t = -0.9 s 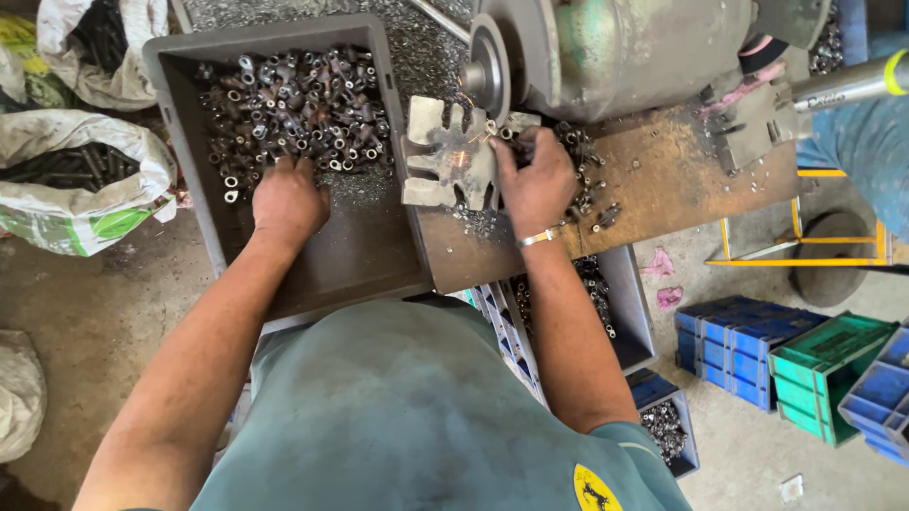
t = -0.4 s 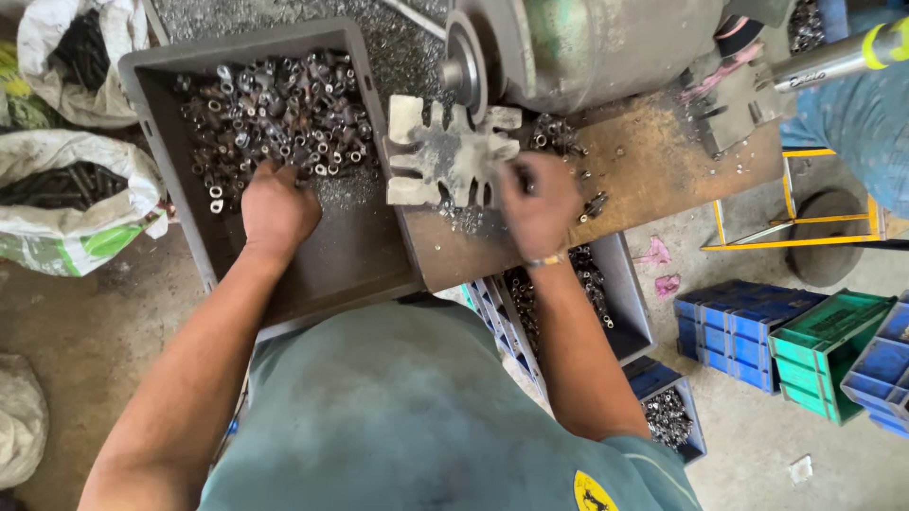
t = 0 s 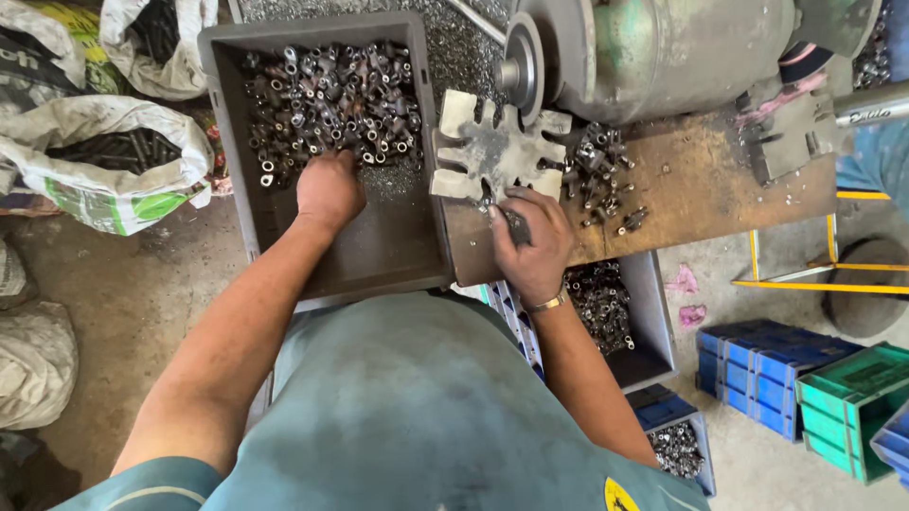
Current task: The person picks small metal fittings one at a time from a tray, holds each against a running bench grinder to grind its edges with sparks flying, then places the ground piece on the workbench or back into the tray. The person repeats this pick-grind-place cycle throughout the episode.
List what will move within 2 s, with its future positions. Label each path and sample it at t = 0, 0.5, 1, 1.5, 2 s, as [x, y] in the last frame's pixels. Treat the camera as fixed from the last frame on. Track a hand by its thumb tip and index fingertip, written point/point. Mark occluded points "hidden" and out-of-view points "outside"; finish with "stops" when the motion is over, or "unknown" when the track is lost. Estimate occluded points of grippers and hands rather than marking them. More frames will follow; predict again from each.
small metal fitting: hidden [457, 205] [528, 147] [530, 135] [553, 150]
left hand: [358, 175]/[351, 155] [449, 212]/[451, 195] [335, 186]/[316, 173] [336, 183]/[303, 165] [322, 172]/[301, 159]
right hand: [497, 212]/[508, 204] [462, 216]/[480, 202] [516, 155]/[541, 149] [524, 145]/[555, 144] [541, 162]/[566, 158]

